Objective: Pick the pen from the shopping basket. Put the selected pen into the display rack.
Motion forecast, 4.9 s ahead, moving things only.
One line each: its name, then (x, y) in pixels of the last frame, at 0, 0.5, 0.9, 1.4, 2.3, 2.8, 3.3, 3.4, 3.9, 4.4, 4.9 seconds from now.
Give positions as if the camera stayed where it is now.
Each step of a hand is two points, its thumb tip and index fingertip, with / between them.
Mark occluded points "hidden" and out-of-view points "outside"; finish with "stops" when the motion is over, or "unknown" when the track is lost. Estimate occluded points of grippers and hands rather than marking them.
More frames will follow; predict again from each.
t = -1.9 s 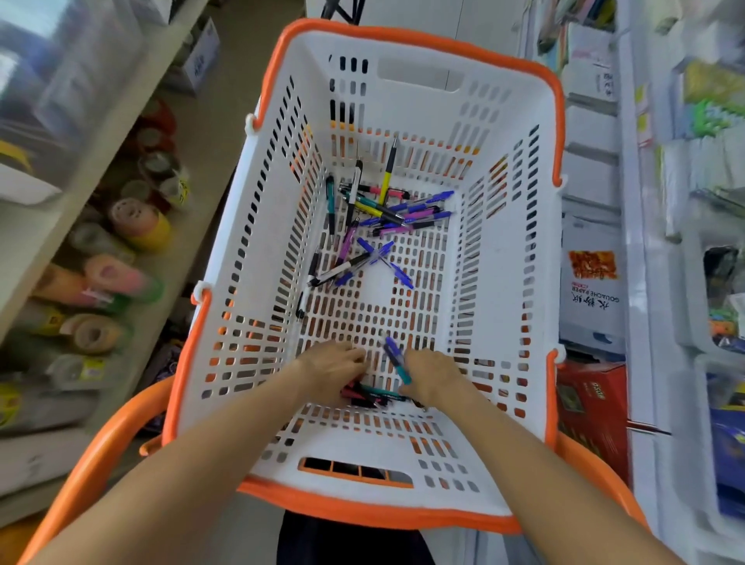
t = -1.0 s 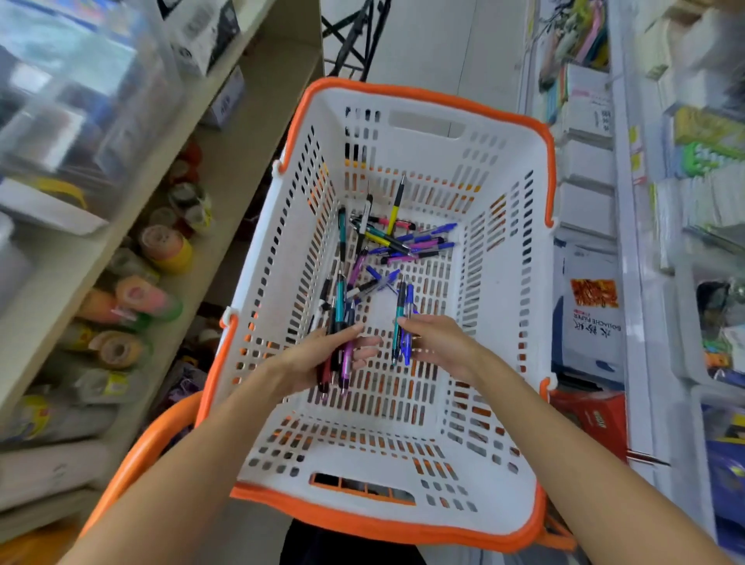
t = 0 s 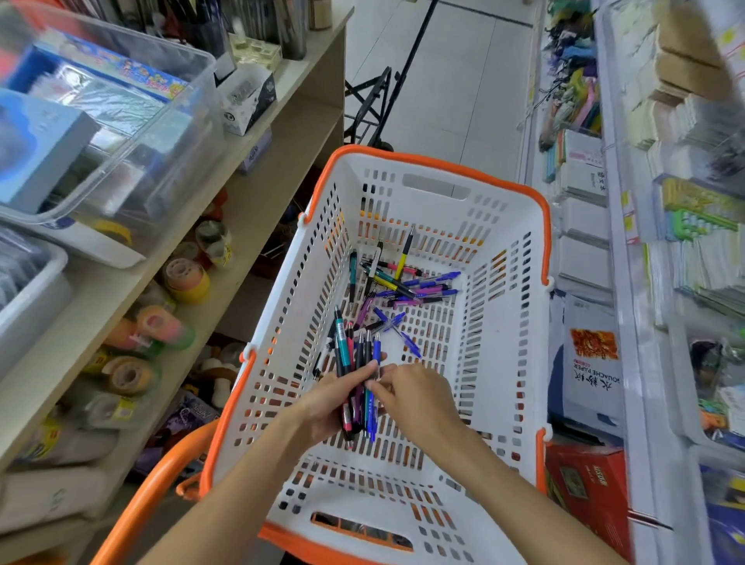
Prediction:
bunch of teal, pink and blue pens: (355, 379) (354, 385) (336, 348) (361, 360) (315, 404) outside hidden hidden hidden hidden hidden
teal and black pen: (383, 383) (369, 394) hidden hidden hidden hidden hidden hidden hidden hidden hidden
left hand: (382, 365)/(392, 377) (376, 362)/(389, 376) (368, 332)/(387, 332) (390, 353)/(389, 364) (343, 406)/(337, 428) outside unknown
right hand: (368, 375)/(380, 394) (373, 347)/(379, 357) (386, 325)/(391, 311) (388, 318)/(396, 311) (333, 320)/(336, 329) outside unknown

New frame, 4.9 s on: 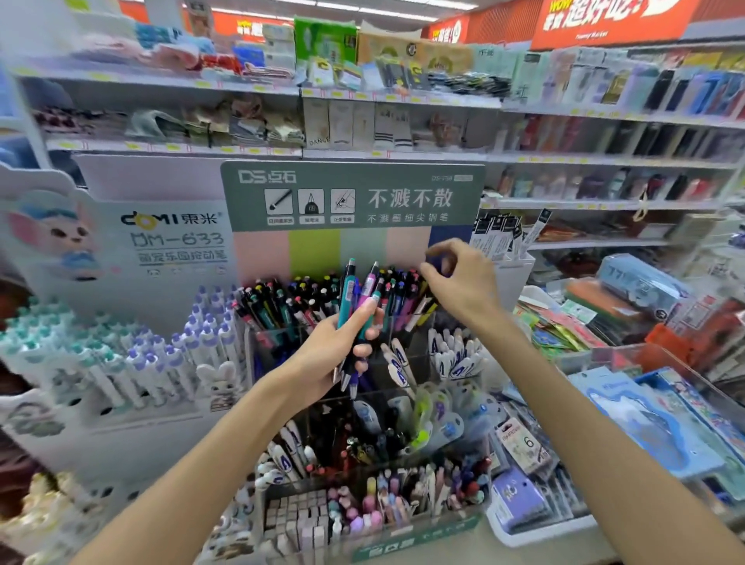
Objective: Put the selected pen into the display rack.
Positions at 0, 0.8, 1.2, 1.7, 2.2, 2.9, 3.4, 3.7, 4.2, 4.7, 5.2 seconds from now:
bunch of teal, pink and blue pens: (354, 320) (197, 333) (200, 340) (186, 334) (179, 330) (252, 315) (369, 311) (383, 320) (401, 303) hidden hidden
purple and black pen: (365, 297) (211, 302) (224, 306) (272, 296) hidden hidden hidden hidden hidden hidden hidden
blue ballpoint pen: hidden (201, 341) (208, 335) (195, 337) (189, 329) (388, 269) (457, 289) (452, 292) hidden hidden hidden
teal and black pen: hidden hidden hidden hidden hidden hidden hidden hidden (412, 292) (434, 283) (446, 277)
pink and black pen: hidden hidden hidden hidden hidden hidden hidden hidden (398, 293) (349, 247) hidden
left hand: (375, 298)/(384, 315) (217, 307)/(217, 330) (233, 324)/(225, 342) (204, 313)/(213, 329) (195, 316)/(189, 334) (272, 299)/(277, 314) (369, 309)/(382, 316) (389, 307)/(404, 315) (410, 297)/(423, 293) (361, 262)/(352, 195) (364, 279)/(363, 273)
right hand: (418, 263)/(422, 256) (269, 280)/(274, 269) (215, 294)/(231, 304) (262, 280)/(273, 245) (246, 308)/(252, 296) (421, 238)/(408, 249) (454, 274)/(464, 273) (444, 287)/(458, 281) (409, 269)/(400, 272) (447, 249)/(443, 251) (465, 243)/(464, 246)

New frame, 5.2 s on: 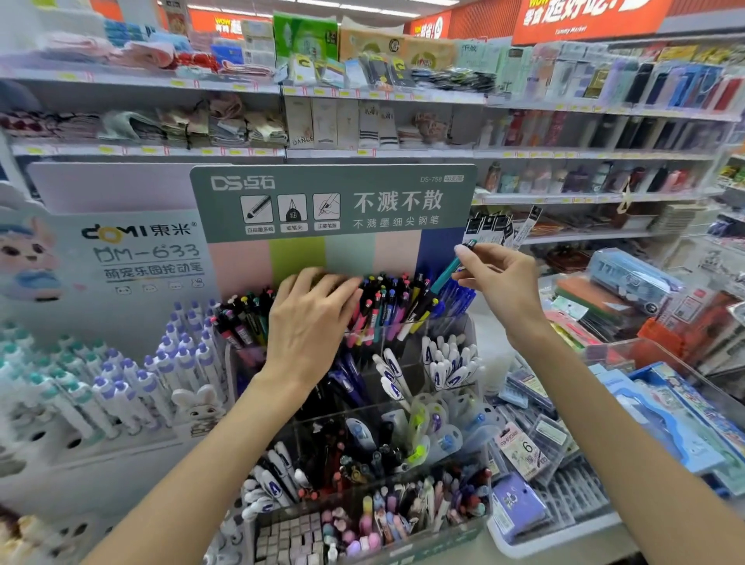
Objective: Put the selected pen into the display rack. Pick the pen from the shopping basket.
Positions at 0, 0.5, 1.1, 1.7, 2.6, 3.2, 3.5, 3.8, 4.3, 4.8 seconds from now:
teal and black pen: (440, 283) (428, 290) (410, 310) hidden hidden hidden hidden hidden hidden hidden
left hand: (353, 288)/(351, 281) (355, 292)/(349, 273) (349, 310)/(343, 285) (414, 386)/(416, 385) outside outside outside outside outside outside
right hand: (459, 247)/(458, 250) (440, 263)/(450, 251) (397, 304)/(408, 290) (473, 349)/(479, 331) outside outside outside outside outside outside

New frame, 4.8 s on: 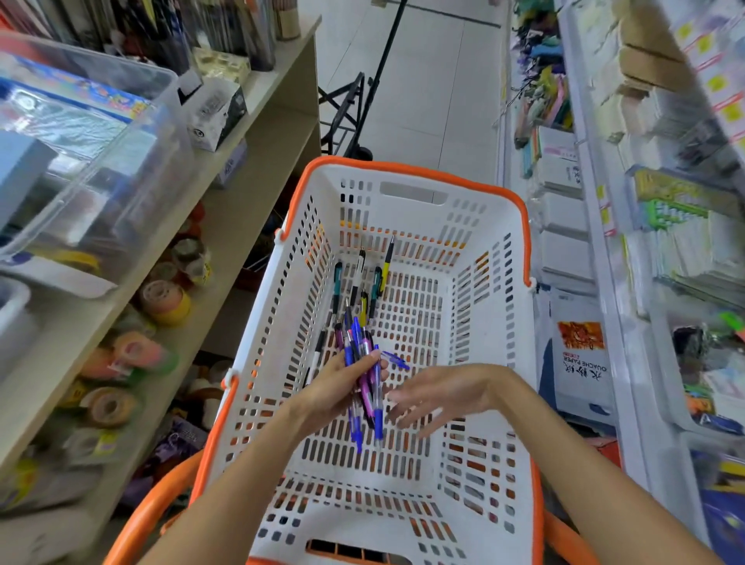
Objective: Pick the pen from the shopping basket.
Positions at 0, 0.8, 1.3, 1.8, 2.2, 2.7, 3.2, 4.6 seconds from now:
bunch of blue and purple pens: (362, 380) (343, 371) (351, 378) (347, 382) (338, 368) (345, 396) (348, 414) (345, 388)
pink and black pen: hidden (379, 301) (369, 374) hidden hidden hidden hidden hidden
left hand: (382, 356)/(388, 363) (350, 328)/(361, 325) (381, 349)/(384, 359) (396, 346)/(387, 348) (346, 326)/(362, 334) (392, 375)/(376, 388) (384, 395)/(384, 394) (369, 372)/(375, 347)
right hand: (385, 392)/(381, 401) (390, 323)/(391, 310) (370, 319)/(372, 312) (403, 284)/(406, 289) (368, 368)/(375, 362) (353, 346)/(361, 344) (340, 351)/(366, 339) (401, 346)/(399, 343)

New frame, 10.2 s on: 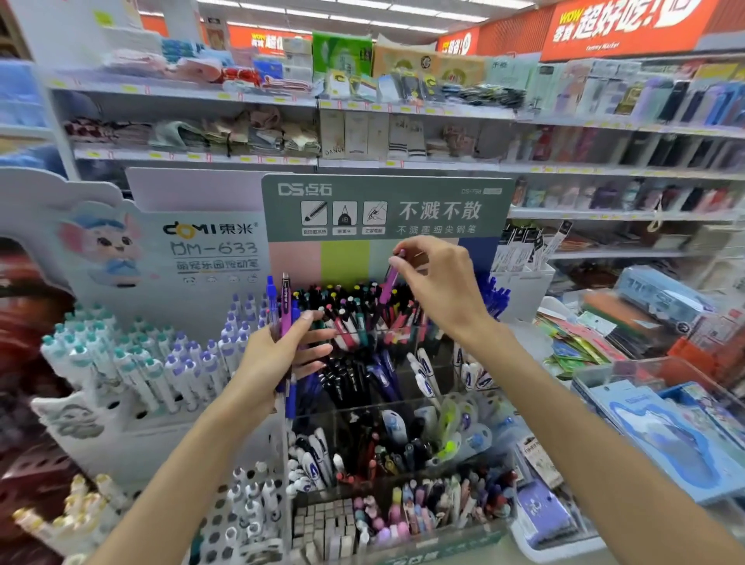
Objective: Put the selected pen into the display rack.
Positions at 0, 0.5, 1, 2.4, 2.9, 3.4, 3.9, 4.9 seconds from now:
bunch of blue and purple pens: (283, 338) (315, 352) (334, 359) (417, 337) (408, 347) hidden hidden hidden
purple and black pen: (389, 283) (395, 297) (400, 313) hidden hidden hidden hidden hidden
blue ballpoint pen: hidden (325, 366) (340, 377) (485, 298) hidden hidden hidden hidden
purple and black pen: (286, 315) (314, 324) (338, 330) (433, 325) (430, 326) (327, 306) (308, 325) hidden
blue ballpoint pen: hidden hidden hidden (411, 336) (404, 349) (250, 325) (245, 334) (491, 294)
left hand: (310, 310)/(325, 310) (338, 316)/(355, 314) (363, 325)/(383, 327) (424, 333)/(437, 337) (426, 332)/(438, 332) (266, 312)/(275, 321) (252, 311)/(266, 320) (450, 305)/(447, 298)
right hand: (392, 257)/(394, 251) (388, 274)/(394, 270) (394, 300)/(400, 281) (486, 282)/(495, 278) (430, 296)/(430, 307) (320, 287)/(331, 264) (301, 302)/(310, 298) (482, 283)/(487, 279)

